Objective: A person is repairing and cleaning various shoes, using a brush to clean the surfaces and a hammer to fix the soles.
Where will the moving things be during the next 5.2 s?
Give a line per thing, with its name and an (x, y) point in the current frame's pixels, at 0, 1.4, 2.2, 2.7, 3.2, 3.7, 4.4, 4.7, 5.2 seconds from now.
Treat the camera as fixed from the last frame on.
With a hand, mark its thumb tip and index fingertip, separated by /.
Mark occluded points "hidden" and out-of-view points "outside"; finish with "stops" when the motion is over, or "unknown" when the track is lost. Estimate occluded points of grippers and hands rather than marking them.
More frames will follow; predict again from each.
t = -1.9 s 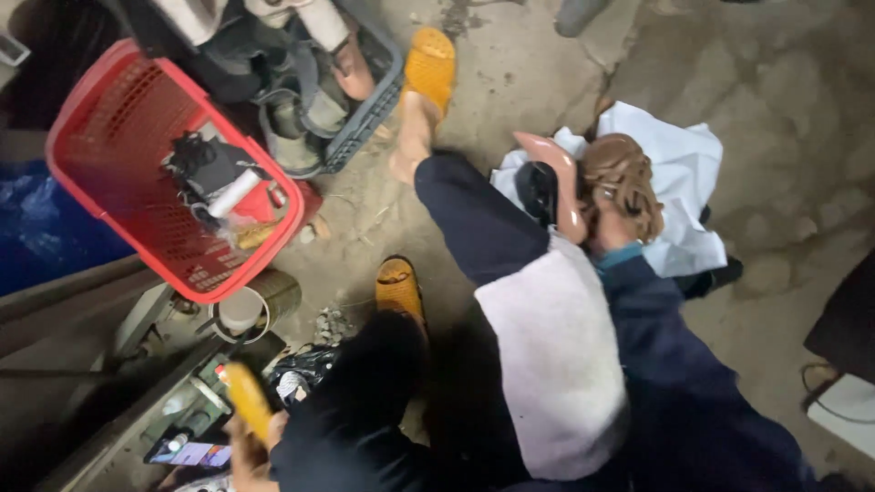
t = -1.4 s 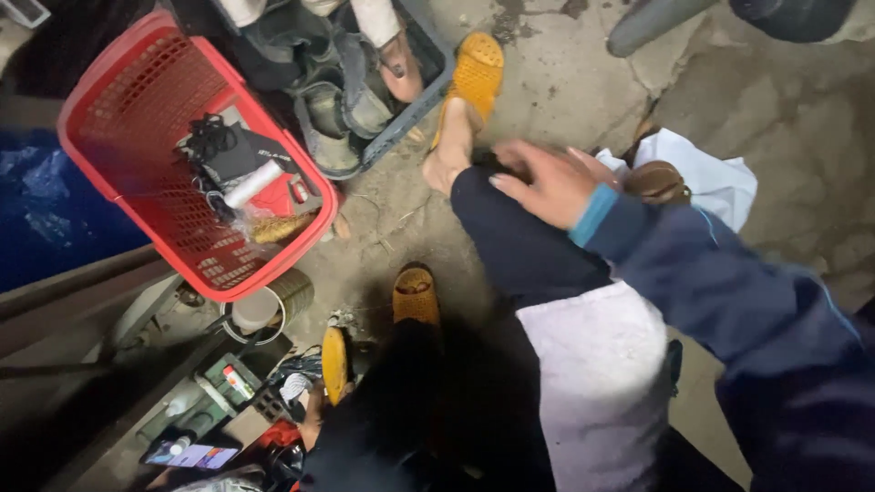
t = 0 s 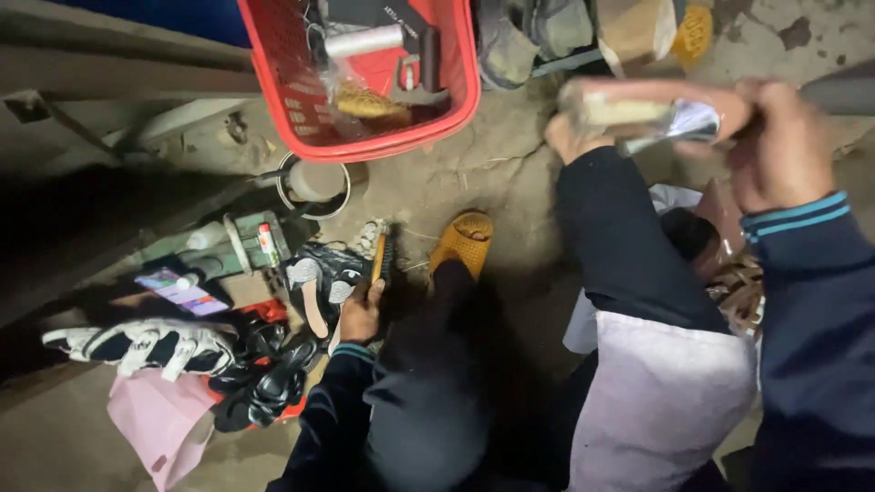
yellow wooden shoe brush: (379, 254) (372, 183) stops
rubber mallet: hidden (391, 238) (322, 435) outside outside outside outside outside (682, 480)
pink high heel with stripped sole: (663, 112) (778, 350) (816, 488) outside outside outside (719, 449) (727, 449) (706, 458)
left hand: (379, 280)/(377, 279) (376, 274)/(363, 253) (342, 480)/(318, 460) outside outside outside outside outside outside
right hand: (686, 126)/(640, 101) (745, 247)/(736, 239) outside outside outside outside outside/(755, 453) outside/(754, 461) outside/(753, 467)

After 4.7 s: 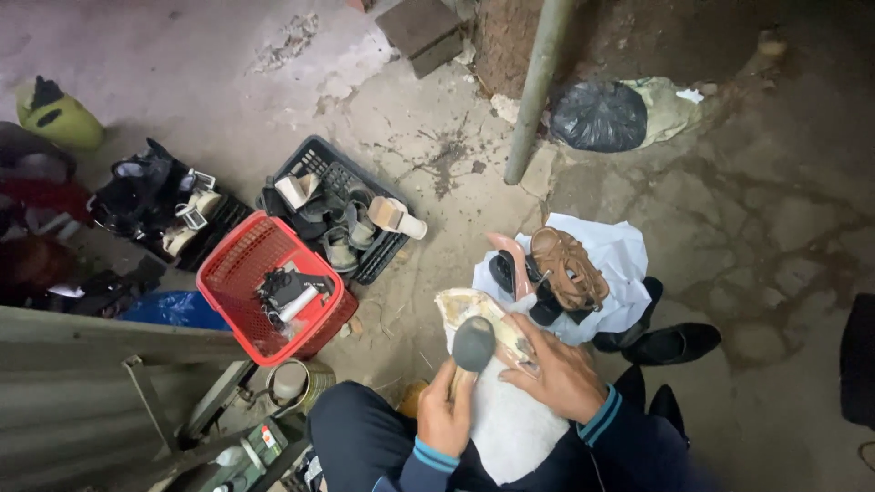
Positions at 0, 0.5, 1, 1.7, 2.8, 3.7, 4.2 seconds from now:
rubber mallet: (473, 343) (474, 349) (443, 364) (449, 338) (442, 325) (465, 341) (474, 348)
pink high heel with stripped sole: (489, 320) (520, 342) (529, 353) (537, 353) (496, 361) stops
left hand: (471, 376)/(469, 367) (456, 382)/(443, 409) (449, 387)/(446, 384) (447, 366)/(436, 393) (437, 351)/(440, 368) (451, 371)/(450, 359) (463, 375)/(457, 355)
right hand: (506, 380)/(517, 317) (543, 395)/(550, 328) (564, 386)/(559, 332) (581, 388)/(564, 329) (549, 379)/(508, 328) (537, 388)/(532, 339) (525, 381)/(528, 350)

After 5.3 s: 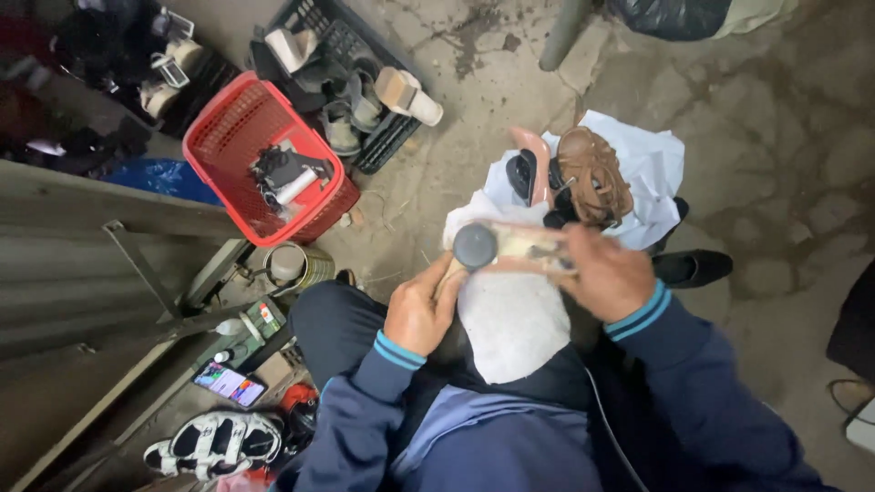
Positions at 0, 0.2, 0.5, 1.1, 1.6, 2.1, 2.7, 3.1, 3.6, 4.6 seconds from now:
rubber mallet: (474, 246) (470, 243) (481, 278) (484, 269) (426, 244) (429, 237) (434, 235) (466, 244) (469, 251) (484, 276)
pink high heel with stripped sole: (517, 247) (514, 247) (506, 247) (515, 249) (531, 257) (541, 261) (541, 266) (534, 265) (528, 264) (498, 232)
left hand: (455, 276)/(444, 249) (461, 280)/(453, 251) (477, 305)/(468, 274) (464, 309)/(459, 283) (433, 279)/(442, 290) (435, 274)/(443, 293) (438, 268)/(447, 290) (456, 278)/(449, 274) (452, 282)/(443, 288) (471, 309)/(462, 271)
right hand: (555, 279)/(568, 232) (541, 282)/(560, 240) (538, 288)/(551, 239) (553, 292)/(560, 233) (582, 293)/(578, 235) (595, 299)/(590, 239) (587, 300)/(588, 243) (577, 301)/(581, 247) (567, 300)/(572, 243) (520, 308)/(547, 244)

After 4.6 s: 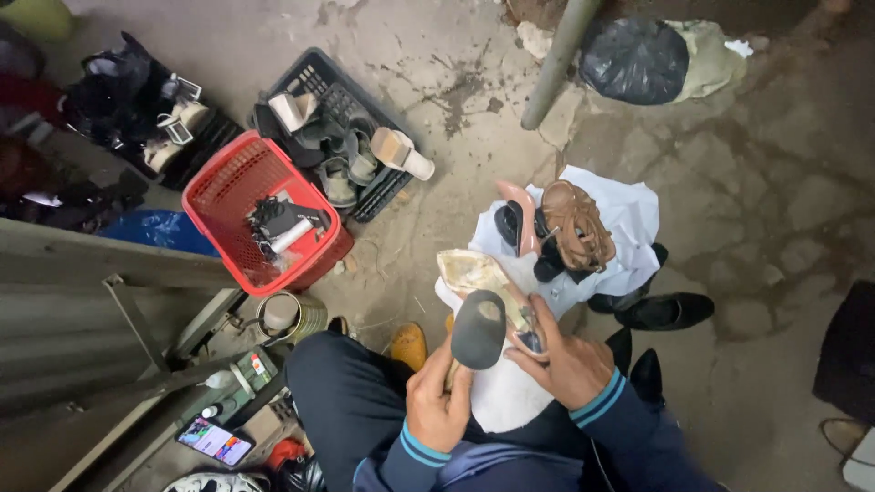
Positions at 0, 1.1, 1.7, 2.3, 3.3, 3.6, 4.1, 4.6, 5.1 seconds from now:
rubber mallet: (479, 329) (490, 346) (474, 337) (474, 314) (404, 276) (391, 272) (422, 276) (462, 296) (474, 298)
pink high heel with stripped sole: (489, 286) (488, 289) (494, 291) (509, 304) (507, 315) (502, 316) (493, 308) (490, 312) (487, 321)
left hand: (466, 363)/(457, 325) (477, 377)/(470, 344) (467, 376)/(464, 349) (459, 351)/(455, 329) (412, 307)/(421, 326) (401, 304)/(415, 309) (421, 309)/(430, 321) (450, 319)/(446, 318) (461, 321)/(464, 331)
right hand: (513, 359)/(536, 296) (516, 368)/(537, 304) (525, 346)/(539, 301) (535, 355)/(542, 301) (556, 354)/(546, 306) (550, 347)/(537, 300) (528, 345)/(521, 293) (493, 341)/(507, 284) (493, 344)/(511, 281)

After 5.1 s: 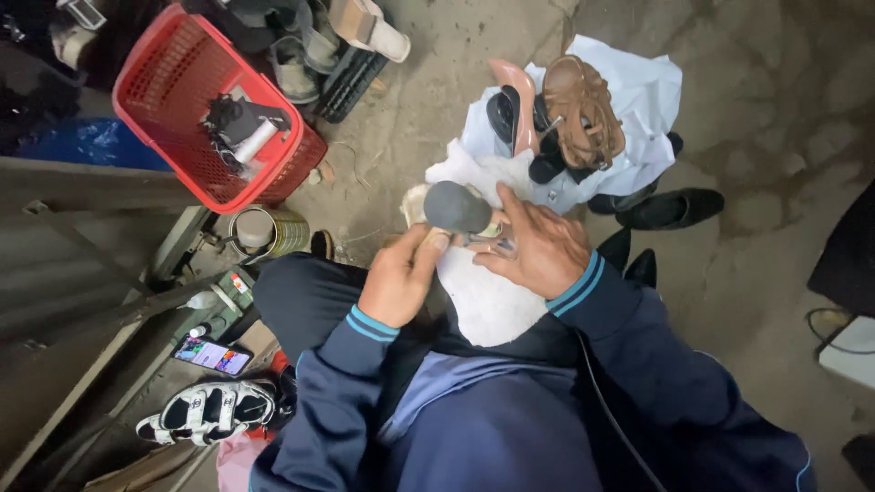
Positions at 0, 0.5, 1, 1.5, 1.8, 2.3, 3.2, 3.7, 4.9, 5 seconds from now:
rubber mallet: (455, 208) (449, 218) (410, 205) (405, 181) (367, 180) (398, 195) (462, 230) (482, 263) (356, 269) (359, 273)
pink high heel with stripped sole: (473, 232) (481, 234) (475, 224) (509, 230) (509, 231) (517, 228) (504, 222) (496, 192) (528, 188) (539, 186)
left hand: (441, 237)/(444, 247) (429, 246)/(447, 260) (409, 249)/(410, 232) (406, 231)/(414, 239) (391, 221)/(401, 240) (403, 235)/(411, 254) (441, 269)/(434, 233) (467, 296)/(461, 260) (364, 312)/(352, 282) (365, 314)/(353, 294)
right hand: (480, 258)/(501, 183) (477, 261)/(499, 186) (506, 263)/(510, 201) (547, 276)/(555, 218) (550, 275)/(563, 216) (552, 273)/(566, 215) (534, 243)/(523, 218) (545, 208)/(509, 194) (558, 221)/(521, 215) (568, 222)/(527, 223)

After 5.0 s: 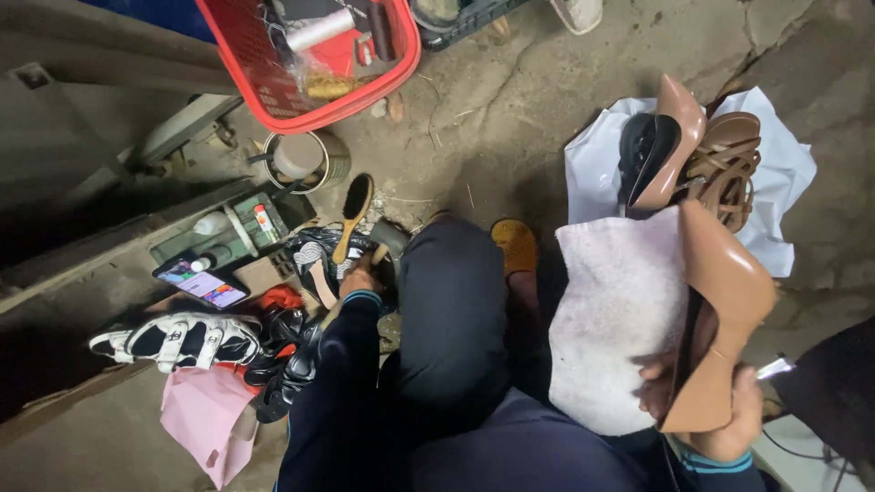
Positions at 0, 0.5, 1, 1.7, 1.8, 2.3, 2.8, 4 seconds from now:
yellow wooden shoe brush: (357, 198) (356, 193) (352, 186) (357, 278) (428, 323) (718, 468) (696, 395) (644, 360)
pink high heel with stripped sole: (720, 307) (751, 321) (751, 336) (614, 322) (647, 342) (705, 383) (683, 361) (682, 336)
left hand: (381, 280)/(372, 253) (357, 229)/(339, 242) (363, 223)/(333, 223) (352, 303)/(347, 288) (406, 342)/(377, 309) (611, 433)/(625, 398) (596, 394)/(614, 357) (564, 364)/(563, 310)
right hand: (751, 375)/(679, 333) (785, 374)/(691, 348) (781, 394)/(706, 351) (666, 368)/(656, 321) (705, 379)/(684, 324) (790, 411)/(716, 345) (745, 388)/(687, 353) (754, 375)/(698, 322)

